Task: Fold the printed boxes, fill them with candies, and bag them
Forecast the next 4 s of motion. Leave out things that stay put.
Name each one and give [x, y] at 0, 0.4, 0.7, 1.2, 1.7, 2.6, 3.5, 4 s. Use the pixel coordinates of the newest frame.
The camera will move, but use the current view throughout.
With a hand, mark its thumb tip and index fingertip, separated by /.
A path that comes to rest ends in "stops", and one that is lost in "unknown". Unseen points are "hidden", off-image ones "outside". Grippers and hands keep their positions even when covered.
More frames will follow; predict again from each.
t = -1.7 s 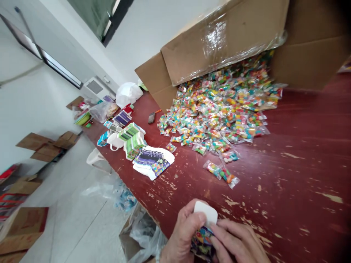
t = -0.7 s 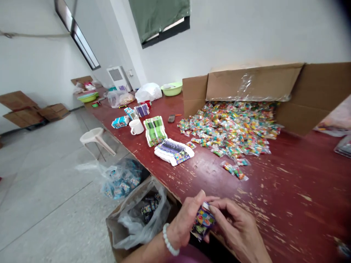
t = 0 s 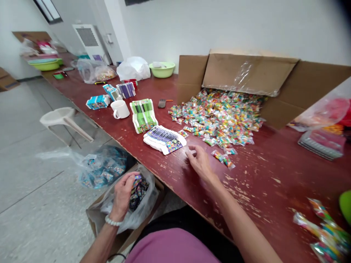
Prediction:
purple printed candy box: [174, 145] [174, 147] [175, 149] [175, 149] [178, 168] [185, 182] [189, 197] [187, 197]
left hand: [137, 175]/[140, 174] [138, 174]/[139, 170] [151, 163]/[152, 156] [167, 158]/[166, 150] [179, 182]/[177, 166] [195, 189]/[192, 189] [193, 188]/[189, 180] [186, 175]/[196, 179]
right hand: [188, 152]/[188, 149] [172, 150]/[177, 140] [176, 150]/[181, 145] [179, 152]/[182, 144] [184, 159]/[186, 159] [192, 176]/[192, 182] [194, 181]/[196, 177] [193, 182]/[195, 185]

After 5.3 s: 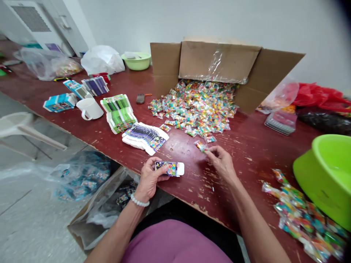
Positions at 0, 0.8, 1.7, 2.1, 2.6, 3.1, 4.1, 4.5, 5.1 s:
purple printed candy box: [168, 169] [174, 186] [174, 190] [173, 190] [168, 193] hidden hidden hidden hidden
purple printed candy box: [157, 143] [157, 143] [157, 143] [157, 143] [157, 143] [157, 143] [169, 181] [171, 177] [176, 176]
clear packet of colorful candies: [209, 153] [179, 180] hidden hidden hidden hidden hidden hidden hidden
left hand: [170, 166]/[161, 161] [181, 185]/[182, 176] [177, 172]/[183, 176] [174, 169]/[182, 172] [172, 171]/[180, 169] [141, 168]/[136, 159] [173, 188]/[181, 185] [184, 189]/[181, 186] [175, 179]/[167, 161]
right hand: [203, 152]/[204, 155] [182, 170]/[178, 170] [181, 177]/[178, 176] [180, 177]/[177, 178] [174, 184]/[170, 183] [187, 157]/[185, 155] [176, 166]/[174, 158] [171, 174]/[168, 167] [180, 168]/[184, 158]

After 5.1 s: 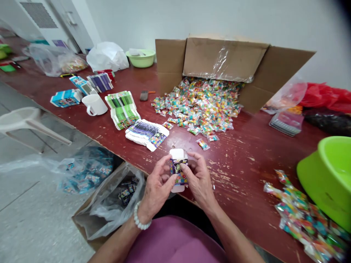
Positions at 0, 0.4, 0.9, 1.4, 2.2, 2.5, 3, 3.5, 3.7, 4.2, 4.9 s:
purple printed candy box: [178, 172] [181, 184] [176, 186] [177, 186] [174, 170] [170, 164] [175, 170] [181, 183] [181, 183] [182, 186] [177, 190]
clear packet of colorful candies: [203, 144] [203, 144] [203, 144] [203, 144] [204, 144] [195, 155] [187, 168] [188, 175] hidden hidden hidden
left hand: [177, 175]/[170, 157] [180, 176]/[178, 170] [175, 167]/[185, 170] [175, 169]/[185, 168] [180, 168]/[173, 158] [171, 158]/[164, 152] [174, 168]/[166, 163] [187, 185]/[188, 177] [187, 177]/[189, 174] [185, 171]/[189, 172] [179, 167]/[184, 175]
right hand: [182, 164]/[186, 154] [185, 166]/[185, 163] [183, 170]/[180, 174] [183, 169]/[181, 172] [203, 143]/[206, 144] [196, 154]/[197, 157] [193, 168]/[190, 167] [191, 168]/[191, 163] [188, 169]/[185, 167] [184, 173]/[185, 166] [184, 178]/[180, 181]

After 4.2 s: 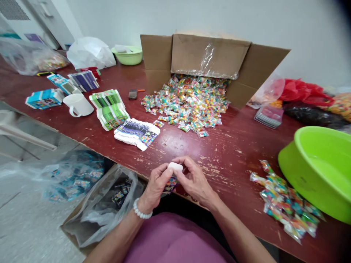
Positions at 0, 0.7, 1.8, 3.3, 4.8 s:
purple printed candy box: [149, 138] [149, 138] [149, 138] [165, 178] [170, 181]
left hand: [174, 168]/[178, 169] [169, 165]/[175, 172] [126, 175]/[125, 169] [162, 184]/[177, 185] [171, 177]/[168, 165]
right hand: [173, 170]/[174, 163] [173, 175]/[170, 179] [179, 166]/[178, 161] [172, 172]/[175, 160] [177, 168]/[176, 167]

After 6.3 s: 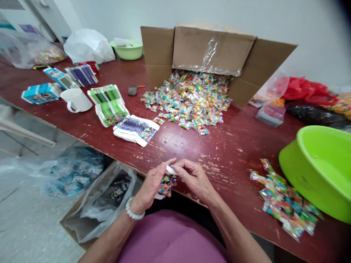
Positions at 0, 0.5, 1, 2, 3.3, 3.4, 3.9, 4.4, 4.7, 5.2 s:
purple printed candy box: [166, 183] [169, 182] [167, 183] [166, 167] [179, 172] [176, 171] [171, 189] [170, 189] [168, 190] [167, 186]
clear packet of colorful candies: [203, 131] [203, 131] [203, 131] [198, 142] [186, 165] hidden hidden hidden hidden hidden
left hand: [166, 163]/[174, 161] [172, 163]/[180, 160] [168, 160]/[177, 162] [166, 162]/[159, 154] [174, 169]/[178, 159] [177, 174]/[176, 160] [181, 190]/[185, 181] [175, 170]/[180, 169] [169, 163]/[178, 168] [168, 165]/[174, 161]
right hand: [172, 170]/[172, 175] [174, 169]/[172, 171] [174, 173]/[170, 176] [194, 140]/[198, 140] [186, 160]/[188, 161] [187, 161]/[188, 162] [177, 176]/[174, 180] [176, 177]/[175, 172] [178, 179]/[176, 179] [178, 175]/[178, 173]

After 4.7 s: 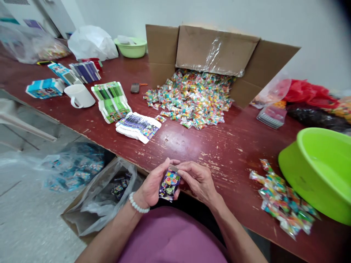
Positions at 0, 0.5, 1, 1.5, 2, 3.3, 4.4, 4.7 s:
purple printed candy box: [169, 184] [169, 180] [169, 183] [170, 183] [168, 179] [175, 170] hidden hidden
left hand: [170, 159]/[179, 164] [170, 161]/[176, 157] [173, 161]/[181, 163] [168, 157]/[184, 161] [171, 160]/[175, 156] [183, 185]/[176, 155] [111, 187]/[98, 179] [127, 156]/[122, 146]
right hand: [180, 174]/[177, 174] [179, 170]/[179, 169] [175, 176]/[173, 173] [174, 171]/[176, 173] [163, 199]/[169, 163] [167, 192]/[178, 159] [151, 134]/[156, 126] [148, 137]/[155, 130]

